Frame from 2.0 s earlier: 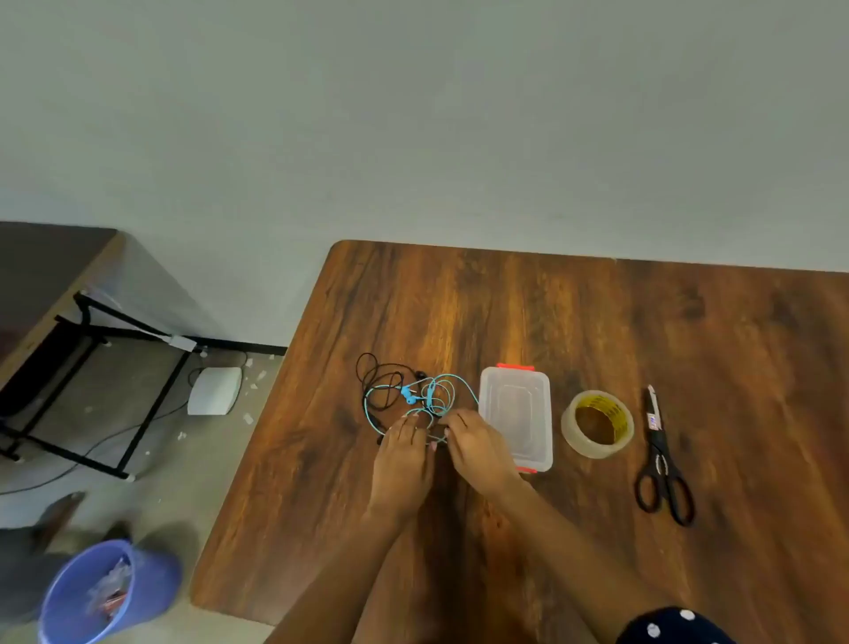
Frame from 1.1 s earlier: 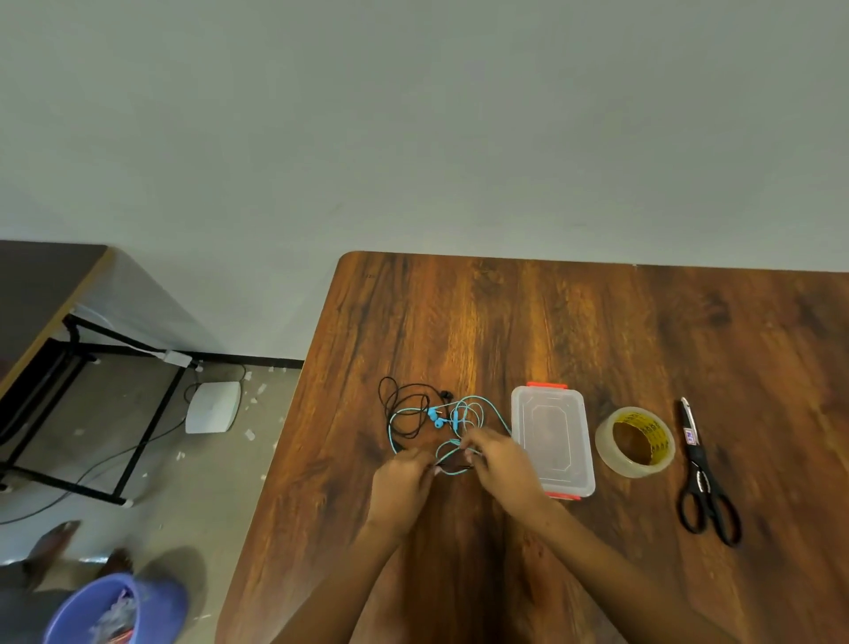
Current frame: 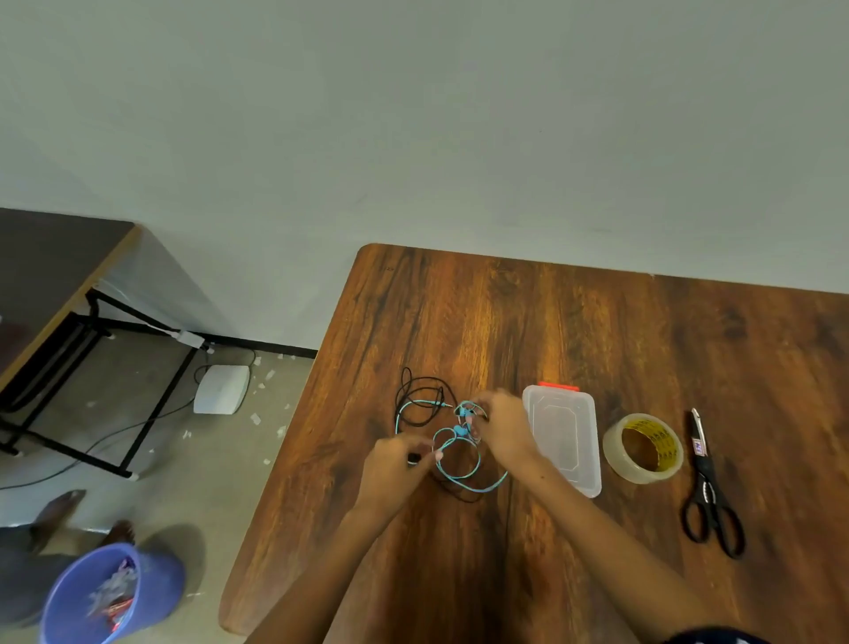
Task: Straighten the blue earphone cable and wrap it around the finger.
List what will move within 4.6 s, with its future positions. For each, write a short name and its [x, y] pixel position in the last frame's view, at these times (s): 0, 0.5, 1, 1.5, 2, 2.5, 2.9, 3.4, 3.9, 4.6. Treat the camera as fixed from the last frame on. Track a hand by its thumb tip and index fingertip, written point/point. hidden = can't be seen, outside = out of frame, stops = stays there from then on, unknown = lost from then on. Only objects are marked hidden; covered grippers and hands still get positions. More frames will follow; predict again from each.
blue earphones: [458, 433] [462, 417] [468, 395] [473, 437] [458, 397] [468, 354] [474, 338] [483, 355] [491, 362] [504, 368]
black earphones: [422, 401] [458, 483] [459, 482] [460, 483] [450, 442] [437, 418] stops
left hand: [441, 451]/[439, 445] [488, 415]/[482, 377] [470, 368]/[471, 366] [502, 430]/[486, 338] [460, 326]/[481, 346] [427, 336]/[433, 349] [426, 332]/[426, 321] [451, 368]/[450, 346] [470, 373]/[453, 335] [506, 332]/[511, 309]
right hand: [471, 413]/[469, 403] [467, 387]/[461, 368] [471, 431]/[469, 405] [475, 375]/[472, 372] [447, 446]/[451, 407] [498, 343]/[488, 335] [493, 309]/[484, 295] [493, 308]/[486, 295] [496, 323]/[488, 307] [487, 374]/[485, 344]

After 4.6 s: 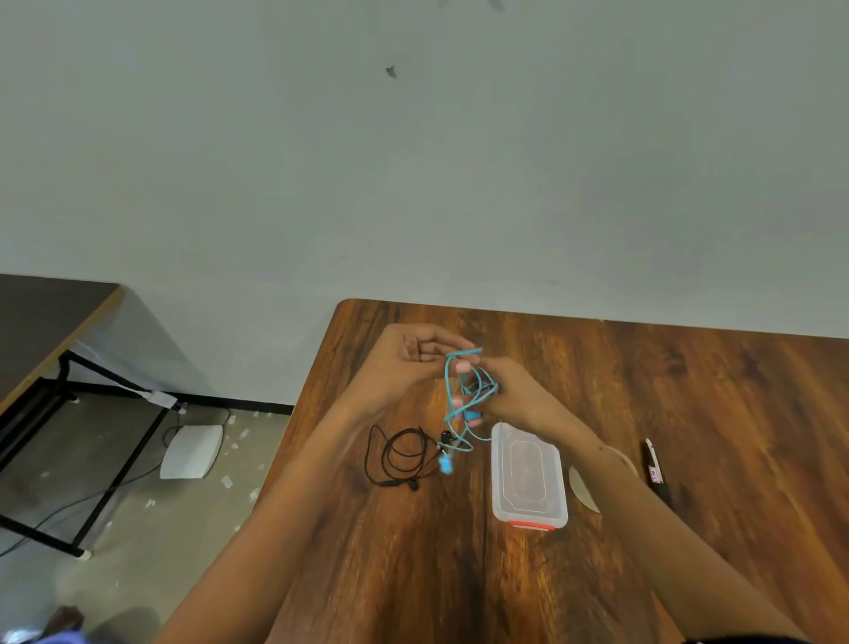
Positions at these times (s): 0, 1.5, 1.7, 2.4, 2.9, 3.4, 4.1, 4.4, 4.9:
blue earphones: [466, 398] [540, 507] [561, 568] [543, 579] [568, 587] [540, 617] [570, 588] [576, 542] [595, 616]
left hand: [463, 365]/[466, 345] [445, 487]/[445, 479] [469, 532]/[472, 522] [506, 578]/[514, 569] [468, 571]/[472, 565] [503, 572]/[494, 554] [462, 551]/[466, 535] [436, 542]/[438, 522] [537, 561]/[543, 534]
right hand: [451, 405]/[450, 379] [553, 502]/[541, 484] [588, 569]/[565, 541] [528, 595]/[517, 547] [567, 550]/[558, 543] [507, 580]/[496, 561] [559, 550]/[551, 543] [590, 539]/[587, 537] [532, 544]/[528, 541]

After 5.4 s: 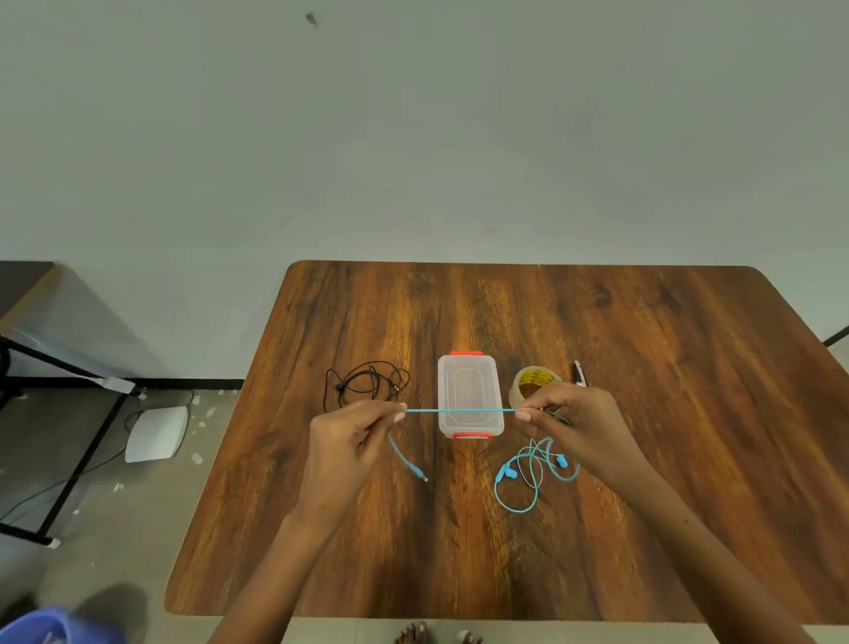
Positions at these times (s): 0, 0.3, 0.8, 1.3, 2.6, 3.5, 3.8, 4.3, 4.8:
blue earphones: [484, 412] [492, 440] [478, 422] [479, 410] [478, 431] [459, 425] [462, 430] [458, 463] [455, 467]
left hand: [397, 418]/[404, 403] [423, 426]/[425, 388] [406, 429]/[418, 409] [394, 433]/[397, 399] [419, 461]/[400, 390] [378, 430]/[385, 405] [380, 437]/[392, 389] [433, 443]/[447, 429] [387, 440]/[393, 415]
right hand: [518, 416]/[515, 413] [498, 418]/[498, 415] [495, 426]/[491, 423] [512, 420]/[512, 417] [505, 429]/[503, 423] [509, 434]/[505, 427] [499, 433]/[497, 426] [458, 442]/[454, 436] [499, 433]/[497, 428]

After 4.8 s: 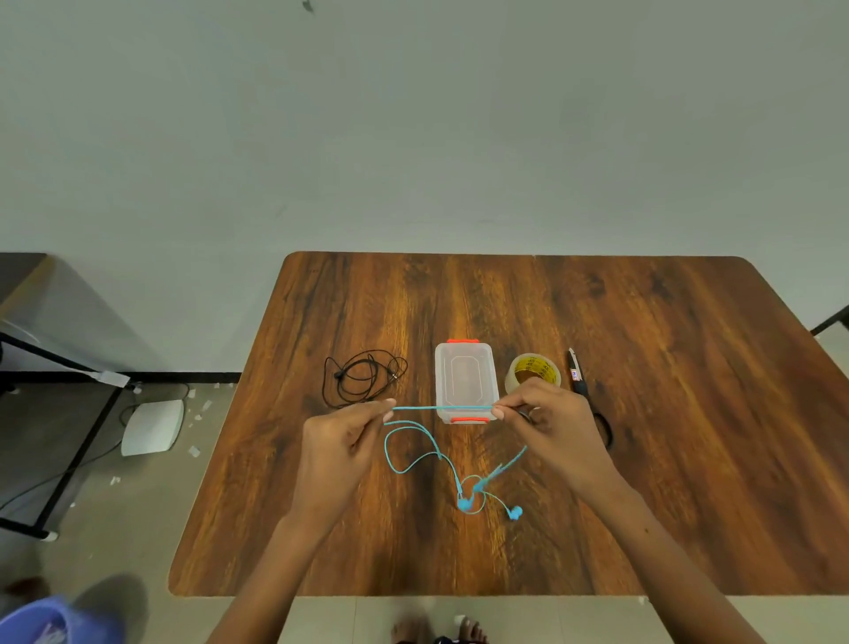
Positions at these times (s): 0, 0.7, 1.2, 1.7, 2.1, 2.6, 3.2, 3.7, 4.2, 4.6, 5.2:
blue earphones: [454, 445] [456, 490] [455, 425] [456, 488] [449, 473] [452, 470] [456, 477] [455, 479] [449, 471] [448, 486] [449, 484]
left hand: [388, 420]/[393, 395] [434, 428]/[449, 415] [399, 432]/[411, 408] [439, 427]/[455, 412] [415, 428]/[429, 415] [397, 426]/[407, 409] [450, 429]/[459, 402] [430, 422]/[440, 416] [403, 431]/[409, 422] [446, 437]/[441, 404] [434, 429]/[445, 427]
right hand: [497, 412]/[494, 407] [461, 426]/[455, 421] [492, 427]/[489, 419] [459, 420]/[457, 414] [481, 433]/[479, 426] [486, 432]/[480, 421] [465, 428]/[465, 419] [473, 429]/[470, 419] [498, 433]/[493, 428] [476, 427]/[477, 424] [483, 438]/[477, 428]

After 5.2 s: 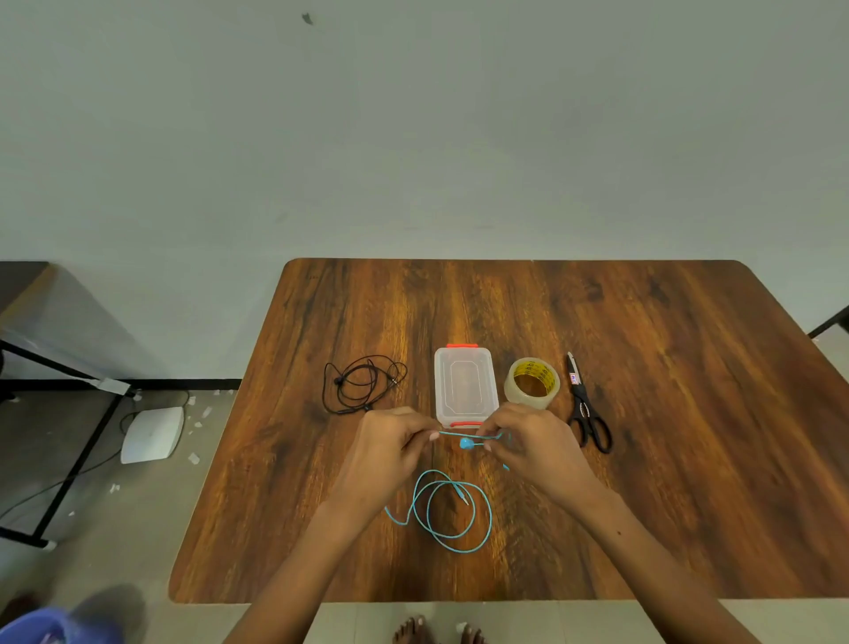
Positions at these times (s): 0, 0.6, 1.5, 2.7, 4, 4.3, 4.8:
blue earphones: [448, 489] [448, 486] [443, 476] [447, 479] [442, 489] [448, 469] [438, 477]
left hand: [434, 434]/[444, 431] [434, 424]/[444, 421] [404, 413]/[409, 406] [420, 421]/[428, 420] [428, 426]/[436, 426] [400, 418]/[407, 412] [397, 442]/[407, 408]
right hand: [482, 442]/[477, 432] [443, 440]/[441, 435] [474, 420]/[474, 422] [463, 453]/[485, 443] [423, 443]/[421, 430] [465, 424]/[459, 418] [482, 419]/[480, 418]

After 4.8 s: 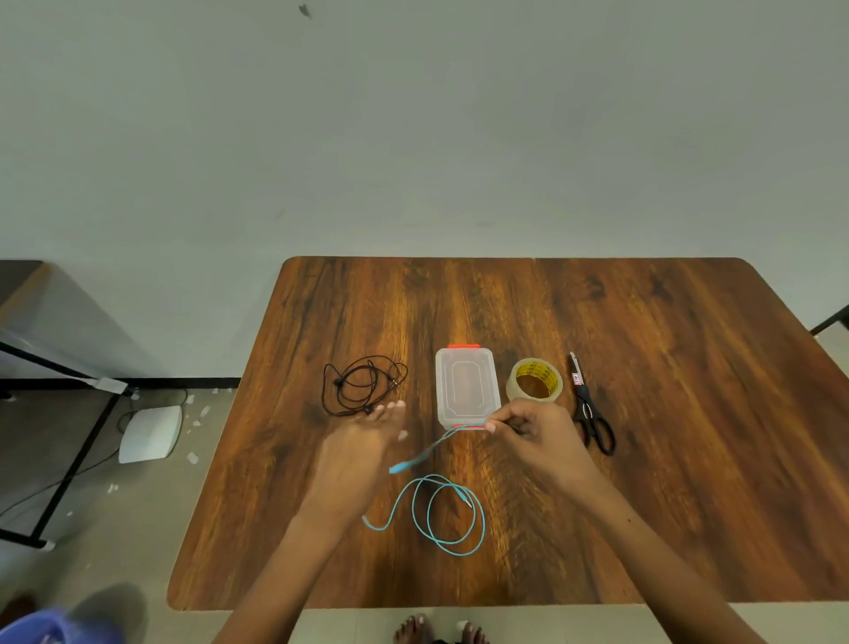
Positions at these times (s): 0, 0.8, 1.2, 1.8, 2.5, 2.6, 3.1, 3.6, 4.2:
blue earphones: [440, 483] [446, 491] [447, 499] [447, 497] [440, 473] [443, 471] [442, 473] [426, 447] [438, 465]
left hand: [399, 447]/[409, 412] [419, 450]/[436, 426] [426, 488]/[434, 478] [433, 496]/[440, 485] [448, 426]/[461, 435] [453, 432]/[464, 434] [453, 445]/[469, 425] [433, 417]/[412, 370] [439, 462]/[439, 397]
right hand: [486, 423]/[483, 422] [475, 439]/[475, 428] [474, 471]/[469, 468] [476, 491]/[471, 488] [454, 459]/[448, 444] [471, 436]/[462, 416] [454, 419]/[440, 410] [428, 461]/[428, 451] [450, 453]/[436, 445]

